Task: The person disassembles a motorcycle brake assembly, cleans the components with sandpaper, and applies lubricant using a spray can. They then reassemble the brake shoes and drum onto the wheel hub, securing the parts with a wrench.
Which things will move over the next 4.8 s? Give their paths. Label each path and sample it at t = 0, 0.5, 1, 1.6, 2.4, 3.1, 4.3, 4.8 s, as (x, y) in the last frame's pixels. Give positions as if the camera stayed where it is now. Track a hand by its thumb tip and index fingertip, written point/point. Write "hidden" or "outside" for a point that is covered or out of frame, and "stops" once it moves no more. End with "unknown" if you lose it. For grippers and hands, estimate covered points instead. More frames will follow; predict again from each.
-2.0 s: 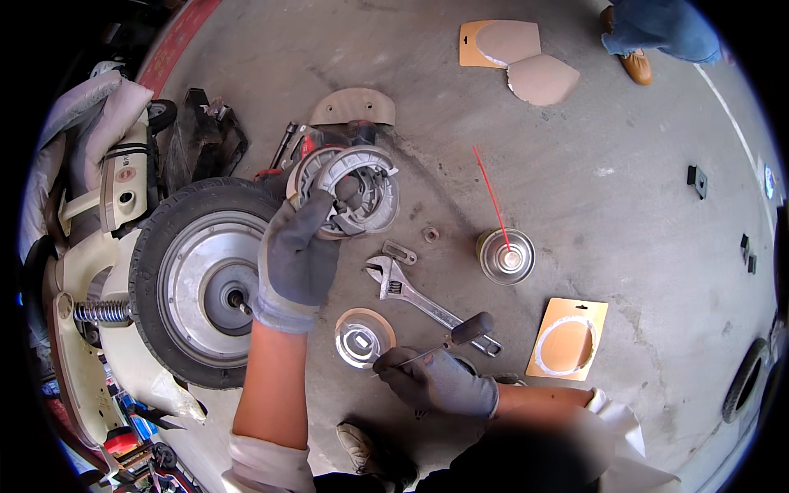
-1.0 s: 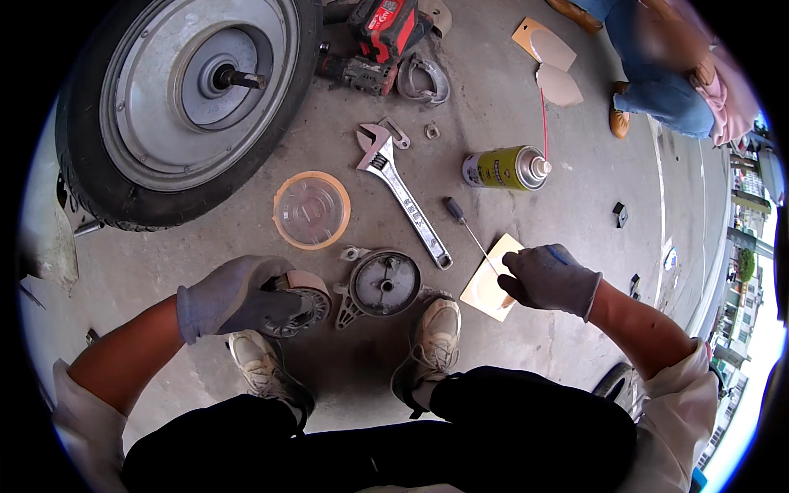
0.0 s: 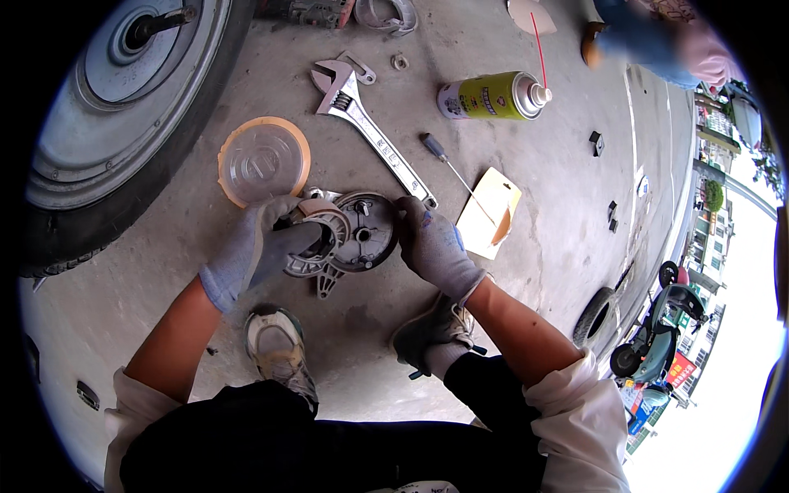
new brake shoe pair with tan lining: (314, 240) (320, 247) (308, 251) (318, 222) (393, 264) (362, 296) (372, 279) (363, 243)
left hand: (318, 229)/(322, 219) (293, 239)/(292, 177) (304, 234)/(309, 217) (292, 182)/(304, 189) (365, 316)/(370, 271) (353, 283)/(356, 249) (345, 250)/(370, 255) (367, 221)/(356, 184)
right hand: (401, 225)/(403, 205) (350, 230)/(340, 228) (332, 216)/(318, 226) (332, 268)/(314, 268) (408, 258)/(390, 246) (368, 258)/(358, 271) (397, 266)/(358, 219) (383, 217)/(362, 204)

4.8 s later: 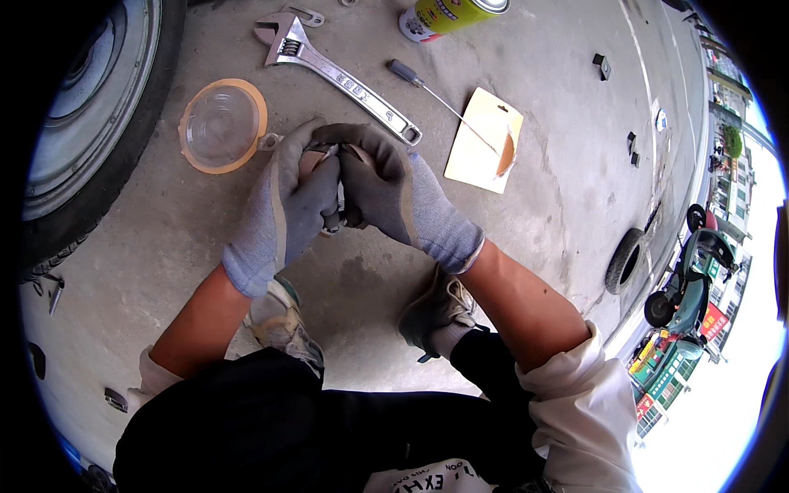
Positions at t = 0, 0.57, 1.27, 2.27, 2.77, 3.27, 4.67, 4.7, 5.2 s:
new brake shoe pair with tan lining: (335, 185) (335, 178) (330, 181) (331, 181) (337, 178) (333, 183) (339, 183) (341, 178) (318, 157)
round metal brake backing plate: (330, 158) (330, 158) (328, 170) (332, 172) (337, 170) (332, 175) (338, 180) (340, 175) (315, 154)
left hand: (334, 159)/(324, 127) (329, 164)/(307, 130) (321, 168)/(319, 138) (322, 172)/(312, 141) (328, 168)/(320, 138) (326, 165)/(308, 134) (326, 176)/(307, 136) (325, 179)/(306, 140) (273, 171)/(271, 121)
right hand: (350, 151)/(328, 143) (341, 162)/(354, 131) (332, 163)/(329, 152) (332, 165)/(342, 148) (342, 169)/(365, 138) (350, 170)/(367, 141) (360, 209)/(388, 212) (363, 200)/(390, 206) (369, 145)/(391, 155)

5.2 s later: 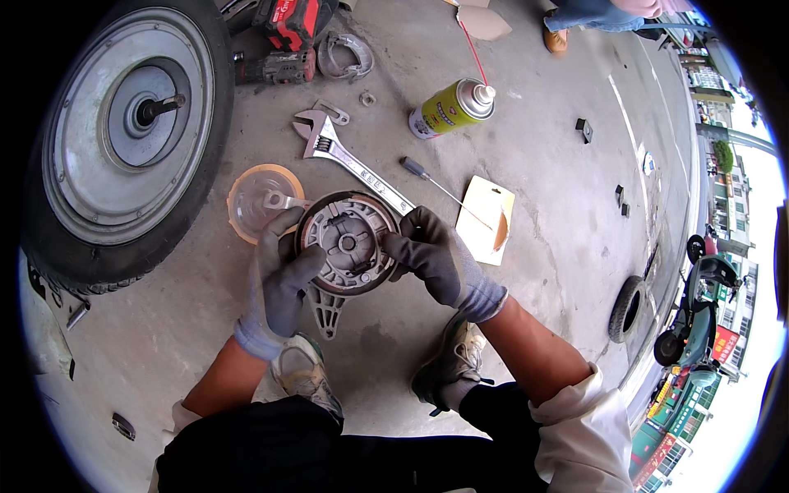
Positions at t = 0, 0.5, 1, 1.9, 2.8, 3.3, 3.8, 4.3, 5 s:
new brake shoe pair with tan lining: (346, 243) (335, 245) hidden hidden (342, 299) (375, 341) hidden hidden (180, 163)
round metal brake backing plate: (346, 243) (333, 242) (309, 253) (309, 230) (347, 317) (377, 341) (305, 227) (351, 158) (154, 171)
left hand: (314, 253)/(308, 211) (306, 270)/(286, 202) (284, 251)/(345, 264) (288, 249)/(305, 225) (316, 316)/(306, 280) (340, 335)/(344, 345) (295, 247)/(300, 212) (217, 186)/(237, 153) (216, 271)/(188, 183)
right hand: (385, 235)/(402, 241) (375, 230)/(372, 223) (344, 262)/(346, 248) (351, 234)/(361, 205) (377, 234)/(353, 240) (384, 214)/(362, 236) (370, 232)/(379, 226) (349, 177)/(348, 158) (237, 235)/(247, 136)

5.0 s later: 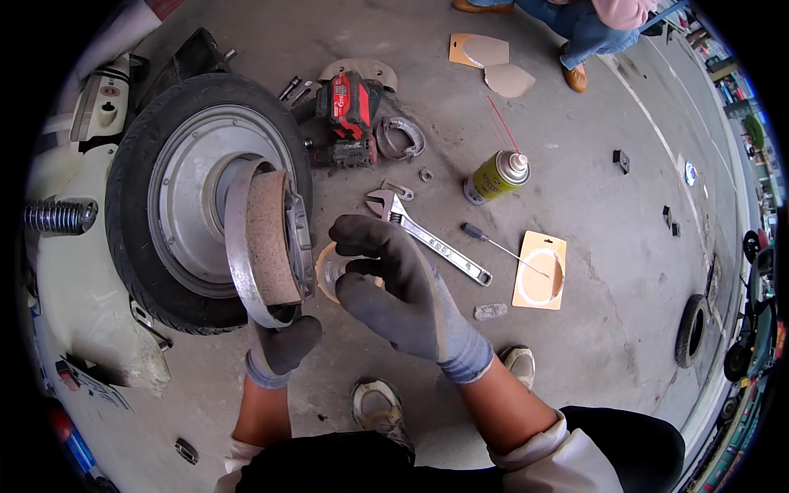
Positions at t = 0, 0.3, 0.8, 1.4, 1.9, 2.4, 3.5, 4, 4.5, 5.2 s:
new brake shoe pair with tan lining: (277, 239) (290, 245) (103, 300) (84, 349) (84, 368) hidden (92, 342) (85, 343) (83, 371) (182, 326)
round metal brake backing plate: (255, 244) (280, 246) (100, 303) (82, 350) (83, 368) hidden (90, 341) (85, 343) (82, 372) (177, 328)
left hand: (315, 325)/(284, 254) (289, 317)/(313, 245) (223, 479)/(164, 298) (160, 451)/(142, 305) (203, 361)/(153, 315) unknown
right hand: (340, 298)/(340, 225) (343, 216)/(324, 197) (160, 198)/(157, 219) (132, 222)/(132, 222) (124, 226)/(126, 229) (135, 410)/(123, 336) (156, 307)/(41, 272) (170, 244)/(150, 217) (156, 268)/(137, 255) (236, 357)/(147, 223)

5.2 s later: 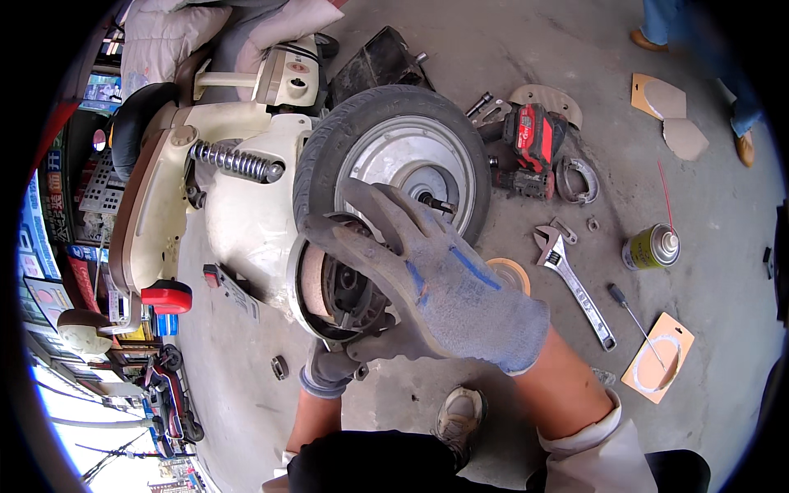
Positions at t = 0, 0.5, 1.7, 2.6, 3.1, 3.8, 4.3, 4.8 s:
new brake shoe pair with tan lining: (340, 281) (339, 279) (345, 316) (348, 315) (382, 311) (413, 311) (412, 315) (392, 319)
round metal brake backing plate: (335, 281) (332, 278) (341, 313) (346, 313) (379, 308) (409, 306) (409, 313) (388, 318)
left hand: (376, 338)/(365, 280) (362, 333)/(363, 299) (366, 324)/(368, 299) (384, 324)/(381, 296) (398, 315)/(397, 286) (414, 310)/(414, 279) (415, 324)/(417, 294) (398, 351)/(410, 322)
right hand: (374, 321)/(339, 213) (388, 323)/(344, 225) (432, 230)/(434, 175) (420, 234)/(424, 169) (428, 233)/(433, 172) (431, 230)/(437, 169) (438, 210)/(447, 200) (543, 165)/(546, 165)

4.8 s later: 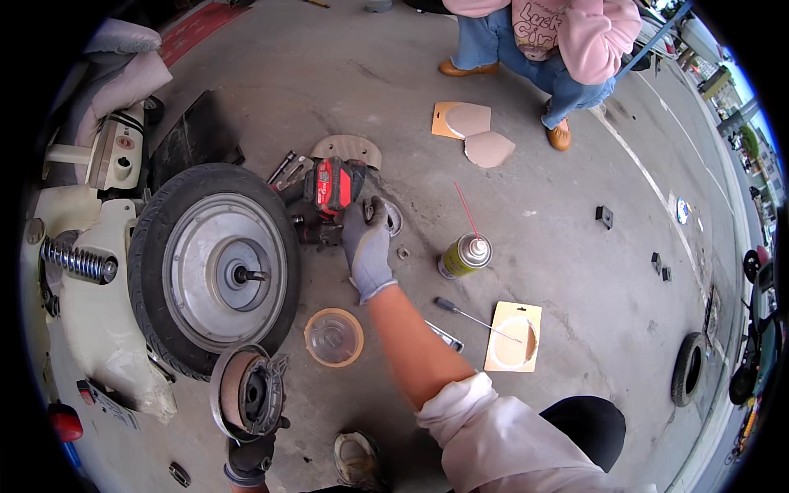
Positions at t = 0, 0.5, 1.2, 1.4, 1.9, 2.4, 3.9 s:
new brake shoe pair with tan lining: (250, 392) (253, 389) (218, 372) (212, 371) (220, 370) (197, 357) (203, 367)
round metal brake backing plate: (247, 392) (249, 389) (215, 372) (208, 370) (216, 369) (193, 356) (200, 366)
left hand: (268, 419)/(268, 389) (263, 412)/(269, 384) (246, 419)/(240, 370) (239, 420)/(231, 374) (247, 420)/(237, 376) (203, 422)/(229, 356) (214, 428)/(226, 372)
right hand: (353, 210)/(356, 209) (406, 212)/(416, 210) (249, 379)/(200, 336) (248, 369)/(198, 329) (246, 359)/(206, 331) (257, 328)/(243, 298) (269, 285)/(244, 248)

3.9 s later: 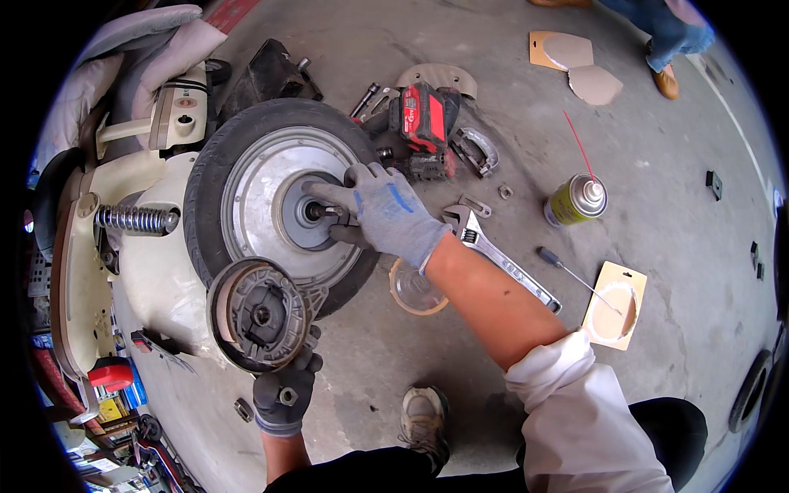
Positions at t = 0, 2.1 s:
new brake shoe pair with tan lining: (261, 316) (357, 332)
round metal brake backing plate: (258, 314) (354, 328)
left hand: (264, 381)/(289, 320) (347, 366)/(363, 322)
right hand: (342, 226)/(312, 187) (395, 291)/(390, 296)

